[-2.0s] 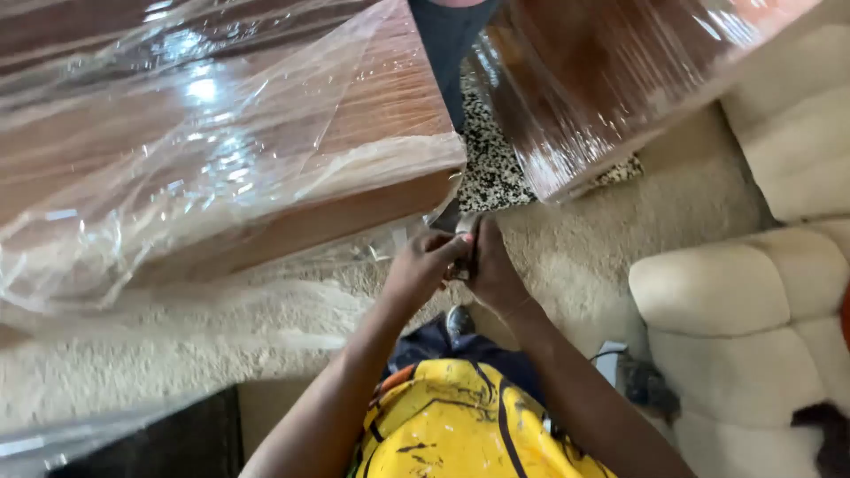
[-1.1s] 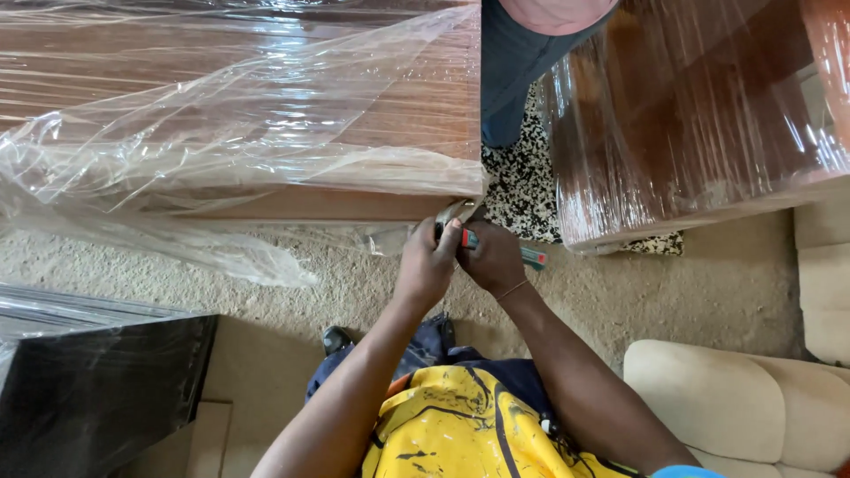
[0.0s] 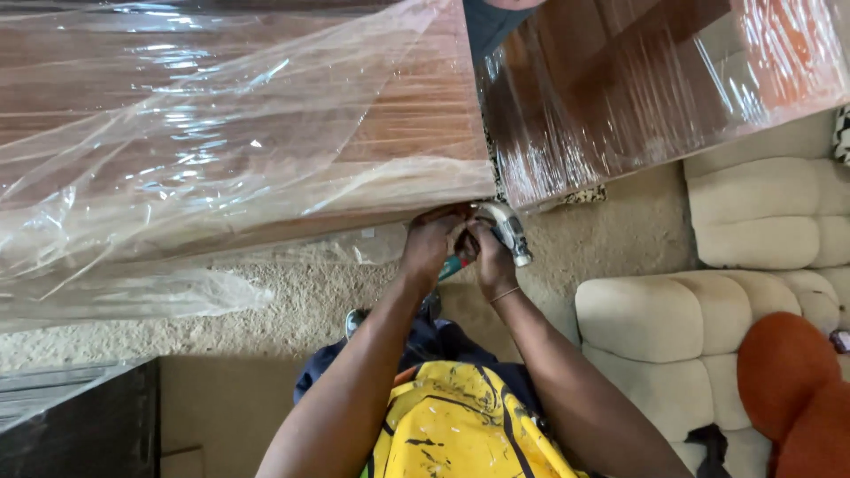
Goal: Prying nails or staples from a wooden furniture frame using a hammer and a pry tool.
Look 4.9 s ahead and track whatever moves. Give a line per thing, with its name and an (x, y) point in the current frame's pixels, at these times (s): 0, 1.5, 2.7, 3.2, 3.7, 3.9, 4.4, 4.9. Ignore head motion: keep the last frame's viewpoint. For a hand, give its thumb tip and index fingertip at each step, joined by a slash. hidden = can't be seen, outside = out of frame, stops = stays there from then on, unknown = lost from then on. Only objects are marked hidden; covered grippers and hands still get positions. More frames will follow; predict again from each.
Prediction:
claw hammer with teal and red handle: (475, 248) (475, 251) (473, 247) (493, 233) (465, 243) (478, 248) (494, 245) (495, 251)
left hand: (460, 211)/(469, 201) (466, 211)/(465, 201) (467, 208)/(477, 207) (464, 212)/(475, 212) (468, 211)/(471, 222) (465, 218)/(483, 224) (467, 203)/(479, 208) (476, 208)/(486, 215)
right hand: (469, 219)/(468, 243) (471, 229)/(476, 247) (465, 240)/(473, 240) (474, 227)/(473, 235) (467, 222)/(466, 229) (470, 226)/(472, 233) (477, 226)/(481, 233) (479, 227)/(478, 232)

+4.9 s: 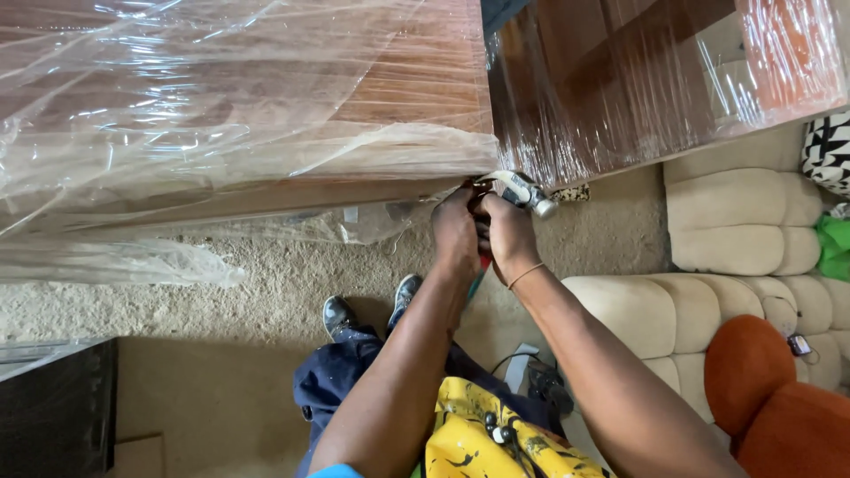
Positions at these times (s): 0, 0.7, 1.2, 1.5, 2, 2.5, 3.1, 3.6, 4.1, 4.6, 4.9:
claw hammer with teal and red handle: (495, 236) (443, 243) (478, 281) (491, 274) (514, 271) (513, 263) (493, 272) (519, 265) (517, 247) (501, 269) (521, 251)
left hand: (476, 192)/(486, 199) (469, 216)/(461, 220) (506, 301)/(475, 305) (517, 268)/(507, 306) (562, 270)/(543, 312) (483, 197)/(488, 228) (484, 212)/(480, 213) (496, 205)/(488, 225) (485, 207)/(483, 215) (471, 204)/(470, 208) (472, 202)/(468, 215)
right hand: (480, 210)/(478, 216) (478, 195)/(487, 226) (465, 232)/(467, 246) (460, 212)/(465, 231) (465, 215)/(480, 229) (462, 225)/(482, 225) (477, 267)/(476, 276) (509, 267)/(498, 265) (505, 244)/(496, 246) (498, 269)/(478, 245) (522, 259)/(497, 251)

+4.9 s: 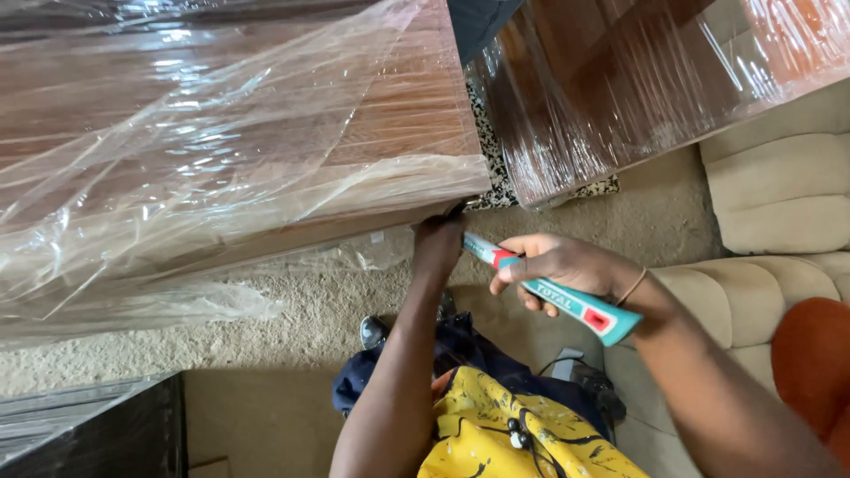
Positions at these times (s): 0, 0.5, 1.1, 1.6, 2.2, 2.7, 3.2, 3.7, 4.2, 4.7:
claw hammer with teal and red handle: (514, 266) (517, 252) (531, 244) (486, 266) (522, 273) (530, 297) (487, 261) (512, 266) (471, 248) (485, 261)
left hand: (465, 222)/(464, 235) (460, 227)/(457, 254) (458, 225)/(462, 247) (449, 222)/(441, 238) (476, 218)/(472, 227) (466, 215)/(484, 215) (477, 218)/(478, 219) (478, 221)/(482, 220) (471, 208)/(476, 211) (469, 203)/(480, 200)
right hand: (506, 276)/(487, 269) (527, 262)/(527, 266) (527, 251)/(537, 251) (491, 272)/(498, 285) (506, 274)/(507, 267) (512, 258)/(514, 272) (514, 212)/(497, 238) (516, 189)/(518, 219) (457, 219)/(466, 233) (477, 230)/(472, 245)

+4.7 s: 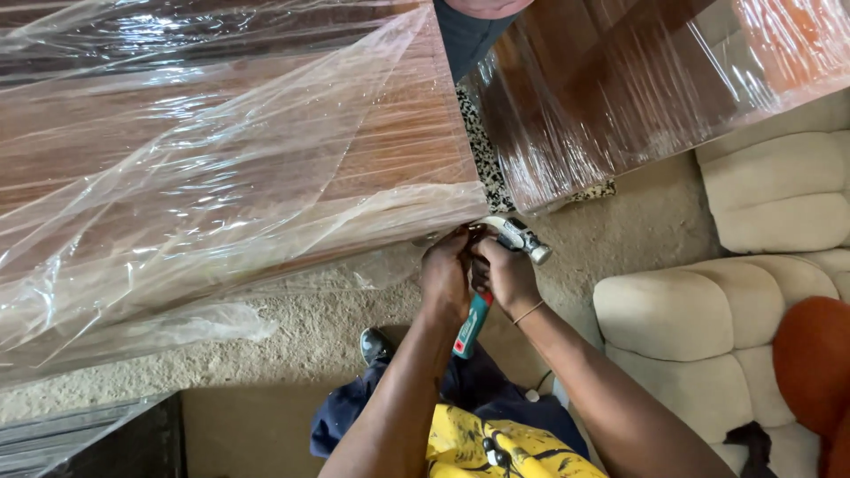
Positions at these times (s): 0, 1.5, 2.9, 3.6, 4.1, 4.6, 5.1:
claw hammer with teal and red handle: (489, 284) (490, 277) (483, 278) (466, 277) (477, 271) (466, 270) (495, 272)
left hand: (471, 229)/(482, 225) (463, 231)/(476, 228) (467, 230)/(482, 231) (462, 232)/(475, 244) (456, 228)/(470, 237) (461, 227)/(470, 233) (456, 231)/(467, 242)
right hand: (479, 253)/(475, 268) (475, 246)/(491, 264) (470, 246)/(479, 268) (462, 246)/(475, 268) (473, 256)/(469, 268) (465, 252)/(465, 263) (480, 252)/(479, 269)

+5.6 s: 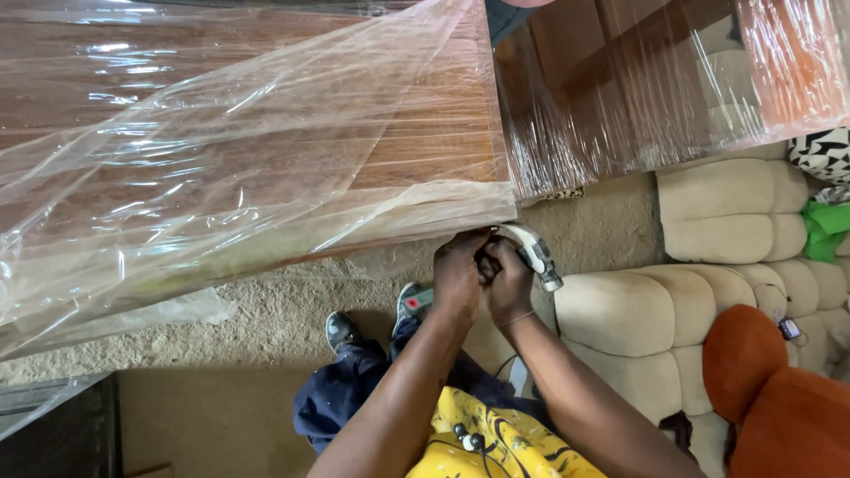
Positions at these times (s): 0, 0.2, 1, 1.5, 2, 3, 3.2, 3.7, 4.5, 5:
claw hammer with teal and red handle: (486, 276) (481, 270) (507, 277) (509, 273) (465, 278) (481, 269) (484, 268) (508, 282) (489, 271) (514, 276)
left hand: (472, 231)/(486, 240) (480, 234)/(490, 240) (484, 235)/(492, 238) (486, 234)/(497, 235) (495, 232)/(501, 238) (488, 231)/(488, 230) (487, 234)/(489, 237) (491, 230)/(506, 234) (486, 233)/(492, 230) (490, 230)/(499, 231)
right hand: (488, 245)/(496, 266) (487, 243)/(500, 270) (483, 265)/(493, 266) (491, 250)/(492, 261) (492, 240)/(490, 255) (482, 251)/(481, 268) (484, 249)/(489, 264) (494, 254)/(511, 270) (488, 248)/(484, 270) (495, 249)/(495, 265)

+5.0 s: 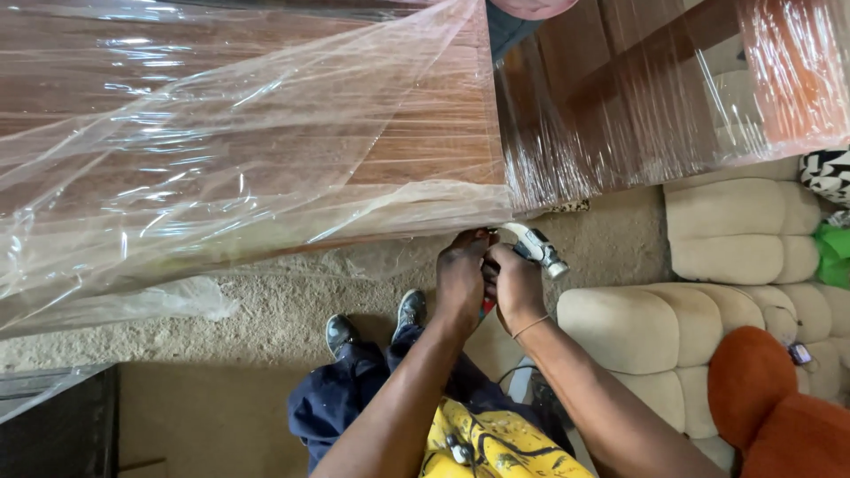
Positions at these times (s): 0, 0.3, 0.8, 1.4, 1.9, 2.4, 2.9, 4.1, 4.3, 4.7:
claw hammer with teal and red handle: (505, 280) (469, 270) (500, 274) (495, 280) (495, 285) (487, 270) (495, 295) (500, 281) (492, 269) (494, 266)
left hand: (483, 234)/(492, 236) (486, 235)/(492, 232) (482, 234)/(488, 255) (475, 236)/(484, 247) (490, 236)/(489, 235) (484, 241)/(488, 244) (480, 244)/(489, 244) (476, 236)/(485, 235) stops
right hand: (487, 253)/(486, 268) (464, 254)/(467, 275) (488, 250)/(498, 272) (479, 256)/(482, 269) (495, 257)/(508, 278) (474, 255)/(470, 264) (487, 255)/(488, 262) (480, 266)/(485, 261) (473, 245)/(465, 251) (489, 253)/(486, 260)

